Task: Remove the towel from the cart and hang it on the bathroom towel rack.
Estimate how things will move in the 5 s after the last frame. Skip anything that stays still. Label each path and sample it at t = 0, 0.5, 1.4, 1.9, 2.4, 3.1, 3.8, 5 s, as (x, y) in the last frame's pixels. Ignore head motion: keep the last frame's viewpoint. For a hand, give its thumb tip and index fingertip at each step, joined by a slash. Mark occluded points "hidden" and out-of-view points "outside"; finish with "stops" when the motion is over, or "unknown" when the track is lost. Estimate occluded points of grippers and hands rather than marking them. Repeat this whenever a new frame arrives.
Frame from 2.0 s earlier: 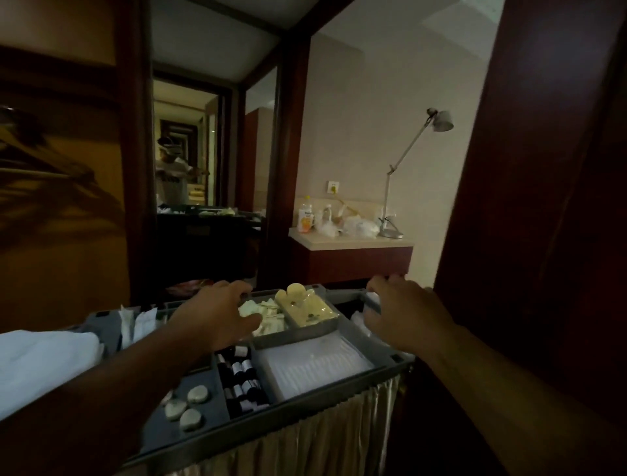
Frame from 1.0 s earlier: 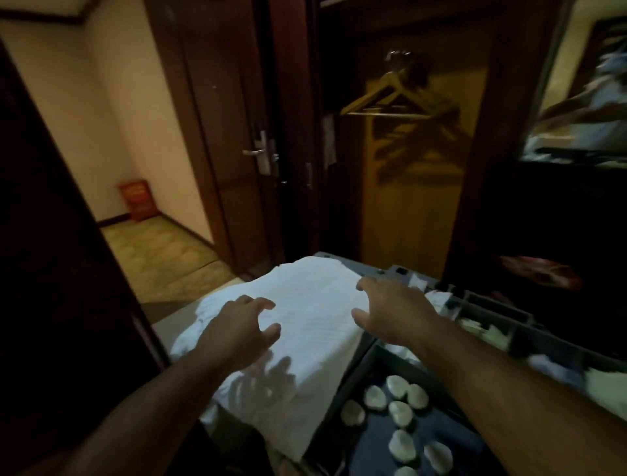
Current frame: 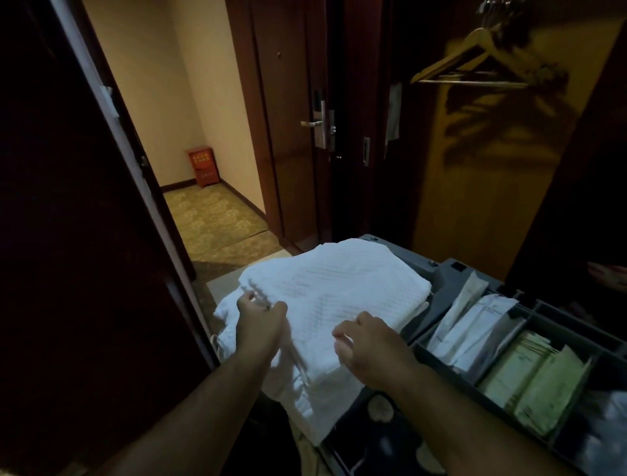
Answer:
white quilted towel: (331, 297) (333, 298) (324, 327) (327, 330) (372, 344) (368, 357) (314, 438) outside
left hand: (283, 303)/(255, 294) (292, 319)/(290, 301) (275, 355)/(277, 333) (288, 320)/(290, 307) (338, 320)/(345, 313) (326, 340)/(331, 338) (295, 400)/(290, 406) outside
right hand: (338, 336)/(335, 329) (373, 321)/(378, 329) (388, 292)/(401, 288) (380, 293)/(387, 276) (410, 357)/(403, 346) (408, 350)/(409, 350) (344, 415)/(342, 405) outside

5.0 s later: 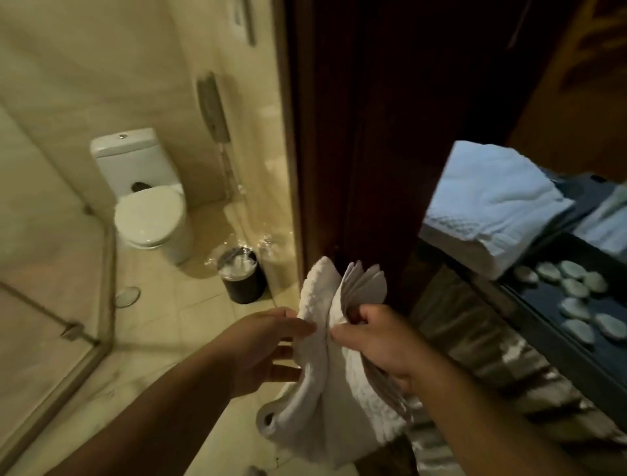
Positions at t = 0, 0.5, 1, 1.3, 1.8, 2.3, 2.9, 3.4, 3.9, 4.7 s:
white quilted towel: (335, 373) (128, 322) outside outside outside (6, 158) (13, 108) (43, 79) (56, 55) outside
left hand: (313, 330)/(316, 330) (88, 295)/(97, 299) outside outside outside outside outside (17, 57)/(27, 64) (27, 29)/(35, 32) outside
right hand: (330, 327)/(329, 326) (135, 284)/(143, 288) outside outside (6, 161)/(19, 163) (23, 136)/(33, 141) (23, 88)/(23, 87) (50, 61)/(50, 62) (58, 36)/(60, 39) outside

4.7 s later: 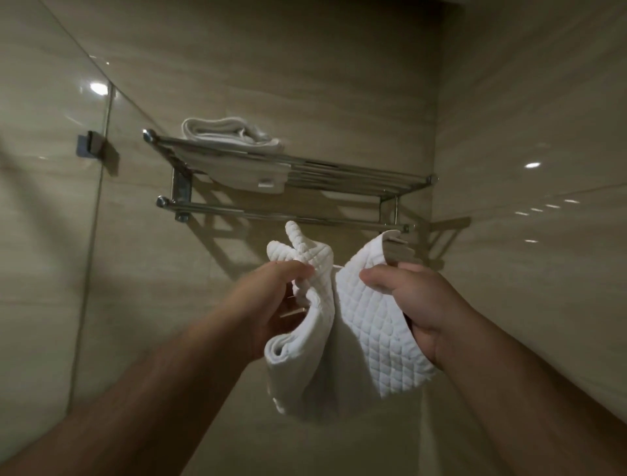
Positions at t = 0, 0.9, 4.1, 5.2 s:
white quilted towel: (338, 334) (355, 269) (362, 155) (350, 159)
left hand: (314, 274)/(315, 278) (342, 223)/(342, 234) (382, 100)/(369, 135) (312, 122)/(284, 123)
right hand: (359, 278)/(355, 275) (372, 224)/(369, 223) (387, 147)/(389, 139) (394, 143)/(402, 138)

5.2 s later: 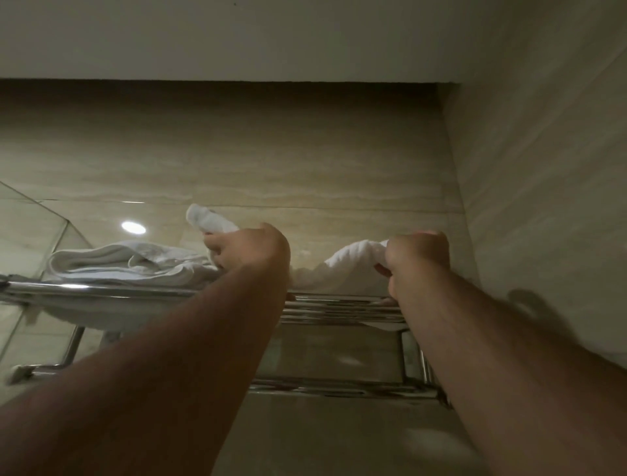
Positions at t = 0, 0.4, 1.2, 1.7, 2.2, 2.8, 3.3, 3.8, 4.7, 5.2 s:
white quilted towel: (328, 275) (321, 288) (326, 286) (335, 283) (341, 288) (319, 292) (319, 292) (319, 292) (319, 292) hidden
left hand: (248, 231)/(214, 238) (254, 252)/(180, 207) (304, 263)/(285, 291) (303, 265)/(290, 284) (313, 279)/(295, 267) (246, 418)/(236, 346) unknown
right hand: (389, 244)/(404, 235) (381, 267)/(402, 244) (375, 262)/(376, 294) (391, 251)/(404, 279) (397, 281)/(389, 295) (359, 411)/(390, 358) unknown

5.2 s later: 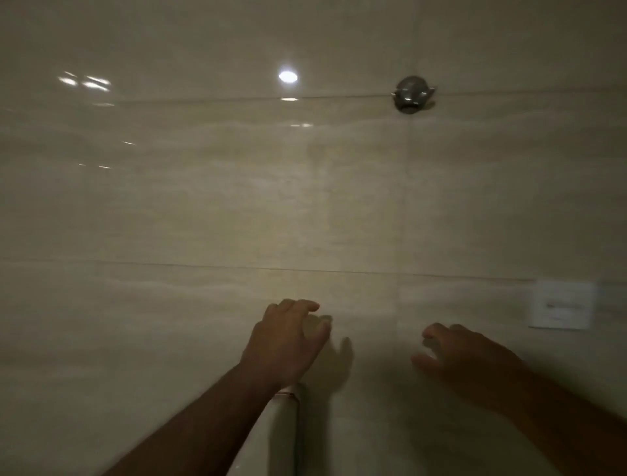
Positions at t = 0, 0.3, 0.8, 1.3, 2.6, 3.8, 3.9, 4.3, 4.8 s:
left hand: (327, 317)/(319, 300) (464, 337)/(447, 315) outside outside outside (573, 304)/(556, 299) (562, 303)/(543, 297) (519, 308)/(496, 304) (522, 347)/(501, 347)
right hand: (408, 353)/(418, 335) (567, 393)/(579, 382) outside outside outside outside/(626, 287) (611, 294)/(602, 285) (543, 290)/(531, 283) (512, 337)/(497, 334)

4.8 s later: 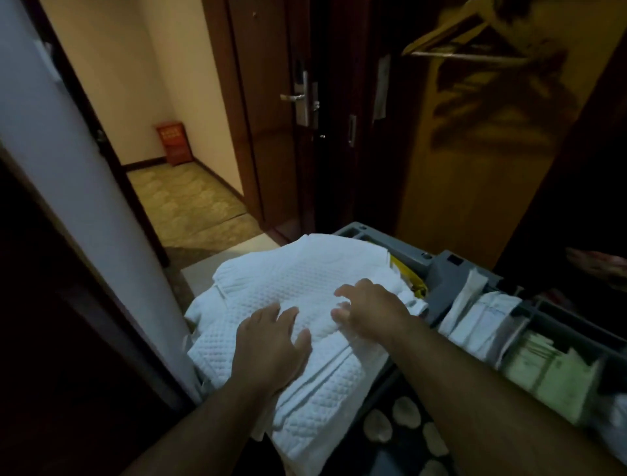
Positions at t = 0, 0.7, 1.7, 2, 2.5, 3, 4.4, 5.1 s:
white quilted towel: (306, 304) (306, 304) (309, 309) (311, 315) (305, 321) (307, 327) (316, 298) (315, 304)
left hand: (307, 325)/(296, 304) (279, 329)/(271, 309) (255, 343)/(244, 336) (256, 347)/(219, 340) (252, 357)/(255, 348) (232, 342)/(249, 339) (253, 315)/(269, 336) (272, 331)/(279, 326)
right hand: (332, 307)/(337, 291) (328, 312)/(336, 303) (330, 310)/(338, 302) (338, 310)/(340, 303) (328, 371)/(315, 350) (315, 413)/(298, 367) (323, 315)/(325, 321) (315, 355)/(308, 336)

